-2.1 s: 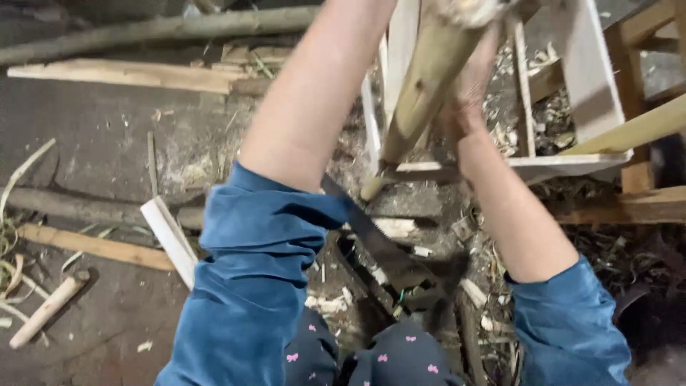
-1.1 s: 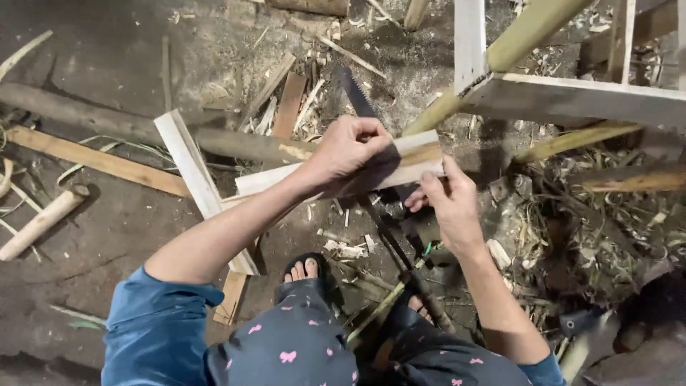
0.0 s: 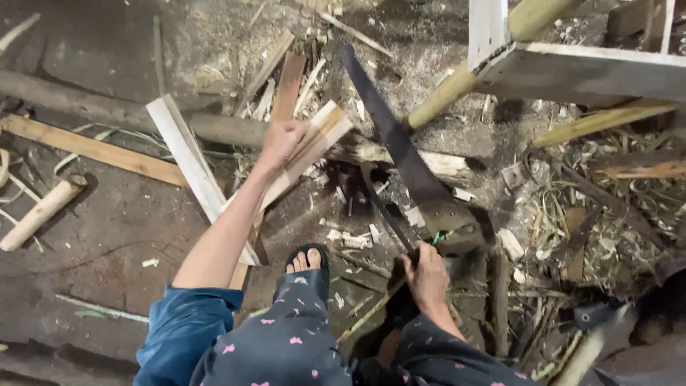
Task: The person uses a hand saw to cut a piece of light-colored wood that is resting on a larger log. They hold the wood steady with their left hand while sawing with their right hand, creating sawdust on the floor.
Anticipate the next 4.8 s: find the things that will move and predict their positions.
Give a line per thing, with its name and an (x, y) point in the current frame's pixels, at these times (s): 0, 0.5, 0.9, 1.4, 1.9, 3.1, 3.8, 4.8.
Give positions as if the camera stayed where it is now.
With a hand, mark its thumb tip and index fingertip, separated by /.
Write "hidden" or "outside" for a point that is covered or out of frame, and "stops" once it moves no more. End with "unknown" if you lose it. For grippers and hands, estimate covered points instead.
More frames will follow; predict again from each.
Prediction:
light wood plank with brown stripe: (285, 163) (287, 173) (290, 176) (286, 175) (291, 174) (301, 177) (299, 175) (294, 168)
hand saw with green cord: (405, 159) (405, 159) (405, 159) (407, 156) (419, 180) (369, 185) (369, 182) (360, 166)
dark hooked machete: (409, 251) (533, 261) (527, 259) stops
left hand: (315, 130)/(318, 135) (325, 138)/(313, 152) (335, 139)/(334, 147) (335, 139)/(334, 147) (343, 141)/(341, 148) (349, 144)/(345, 150) (345, 142)/(339, 147) (345, 163)/(330, 142)
right hand: (404, 256)/(416, 248) (516, 262)/(526, 268) (520, 260)/(540, 253) (447, 260)/(453, 239) (433, 260)/(441, 258) (404, 253)/(403, 258) (396, 253)/(395, 250) (401, 250)/(399, 248)

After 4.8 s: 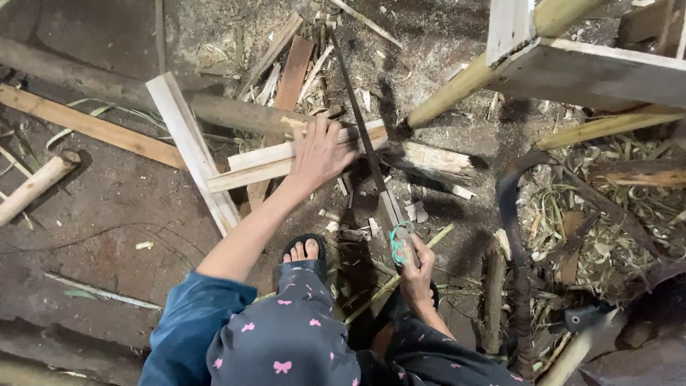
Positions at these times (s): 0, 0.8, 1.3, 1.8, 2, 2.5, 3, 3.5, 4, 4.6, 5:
hand saw with green cord: (371, 157) (368, 161) (362, 149) (363, 152) (366, 161) (363, 156) (366, 161) (369, 169) (360, 151) (368, 169) (372, 174)
left hand: (350, 154)/(336, 132) (343, 163)/(345, 126) (338, 160)/(343, 125) (336, 156)/(342, 122) (337, 158)/(342, 124) (336, 157)/(343, 125) (336, 162)/(343, 126) (342, 163)/(346, 120) (341, 145)/(345, 122) (345, 136)/(347, 121) (344, 137)/(347, 121)
right hand: (402, 245)/(400, 242) (394, 246)/(397, 242) (384, 235)/(382, 241) (390, 238)/(386, 237) (390, 247)/(393, 242) (391, 244)/(395, 240) (395, 249)/(400, 247) (403, 260)/(399, 262) (392, 240)/(391, 252) (398, 258)/(400, 272) (403, 265)/(399, 270)

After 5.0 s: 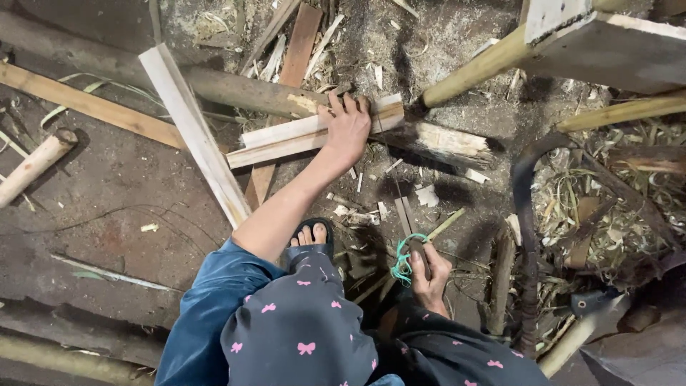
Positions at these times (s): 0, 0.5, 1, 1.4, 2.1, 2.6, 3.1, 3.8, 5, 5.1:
hand saw with green cord: (389, 161) (386, 157) (391, 145) (387, 159) (389, 163) (391, 123) (388, 167) (390, 156) (407, 126) (402, 150)
right hand: (417, 253)/(412, 258) (410, 238)/(409, 252) (418, 239)/(413, 244) (410, 252)/(411, 265) (411, 253)/(411, 263) (412, 222)/(406, 230) (414, 262)/(415, 273) (412, 248)/(411, 256) (418, 231)/(416, 232) (419, 248)/(417, 252)

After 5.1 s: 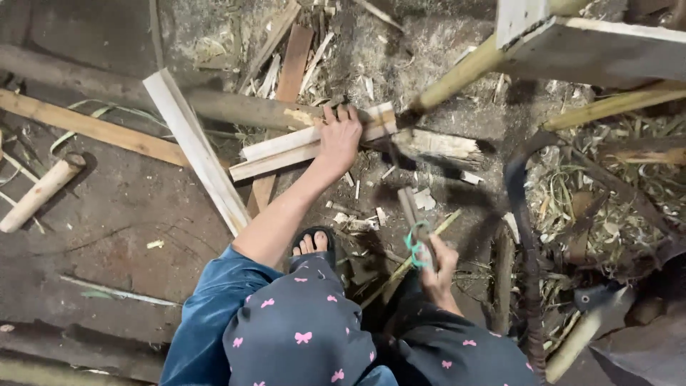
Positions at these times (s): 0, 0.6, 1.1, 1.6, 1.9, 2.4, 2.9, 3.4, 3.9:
hand saw with green cord: (393, 152) (394, 163) (385, 177) (377, 139) (392, 115) (395, 169) (386, 173) (375, 144) (386, 158)
right hand: (415, 245)/(413, 250) (419, 258)/(417, 258) (413, 270)/(413, 275) (398, 229)/(396, 222) (415, 208)/(412, 204) (429, 266)/(425, 263) (413, 265)/(412, 265) (404, 233)/(400, 240) (418, 254)/(416, 251)

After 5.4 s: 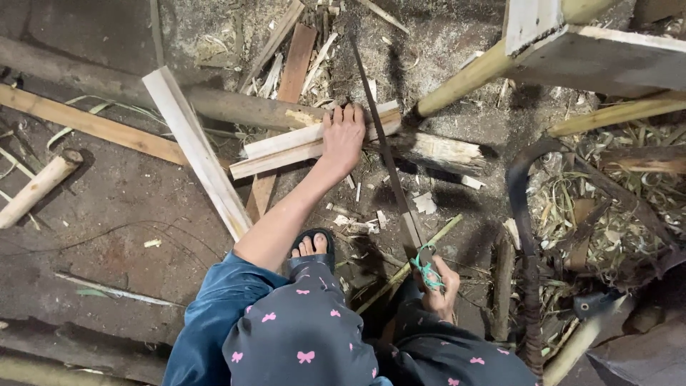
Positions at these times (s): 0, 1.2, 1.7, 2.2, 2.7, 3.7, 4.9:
light wood plank with brown stripe: (316, 140) (316, 140) (316, 141) (317, 140) (316, 140) (316, 141) (333, 148)
hand saw with green cord: (394, 178) (395, 178) (395, 178) (396, 179) (394, 180) (393, 175) (395, 137)
left hand: (339, 141)/(354, 104) (340, 140)/(355, 108) (341, 140)/(355, 105) (341, 140)/(355, 103) (340, 139)/(355, 104) (346, 134)/(354, 113) (371, 133)/(371, 123)
right hand: (427, 270)/(418, 271) (430, 271)/(419, 271) (431, 270)/(419, 269) (430, 271)/(425, 277) (431, 273)/(421, 281) (417, 258)/(419, 262) (405, 230)/(412, 226)

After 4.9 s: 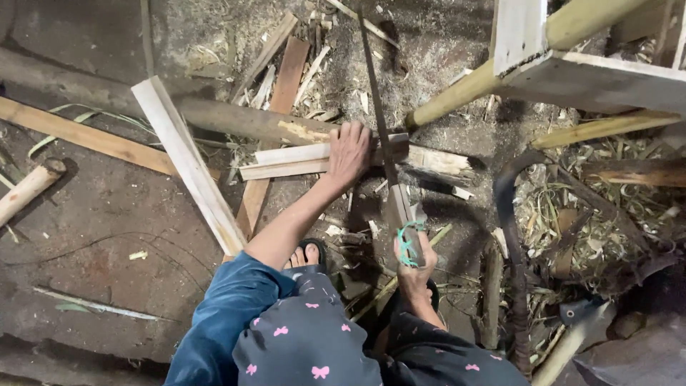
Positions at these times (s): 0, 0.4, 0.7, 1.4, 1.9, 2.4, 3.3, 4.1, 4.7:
hand saw with green cord: (386, 148) (386, 152) (390, 149) (391, 137) (394, 134) (401, 154) (402, 183) (394, 142) (402, 145)
left hand: (362, 143)/(362, 133) (369, 133)/(364, 132) (371, 127)/(363, 133) (371, 125)/(367, 127) (372, 125)/(369, 126) (372, 125)/(369, 124) (373, 128)/(364, 122) (370, 121)/(364, 124) (374, 128)/(367, 129)
right hand: (395, 240)/(402, 236) (400, 241)/(405, 240) (418, 233)/(411, 246) (407, 219)/(402, 231) (411, 216)/(406, 229) (419, 242)/(415, 254) (427, 274)/(424, 280) (414, 222)/(413, 233) (424, 239)/(420, 250)

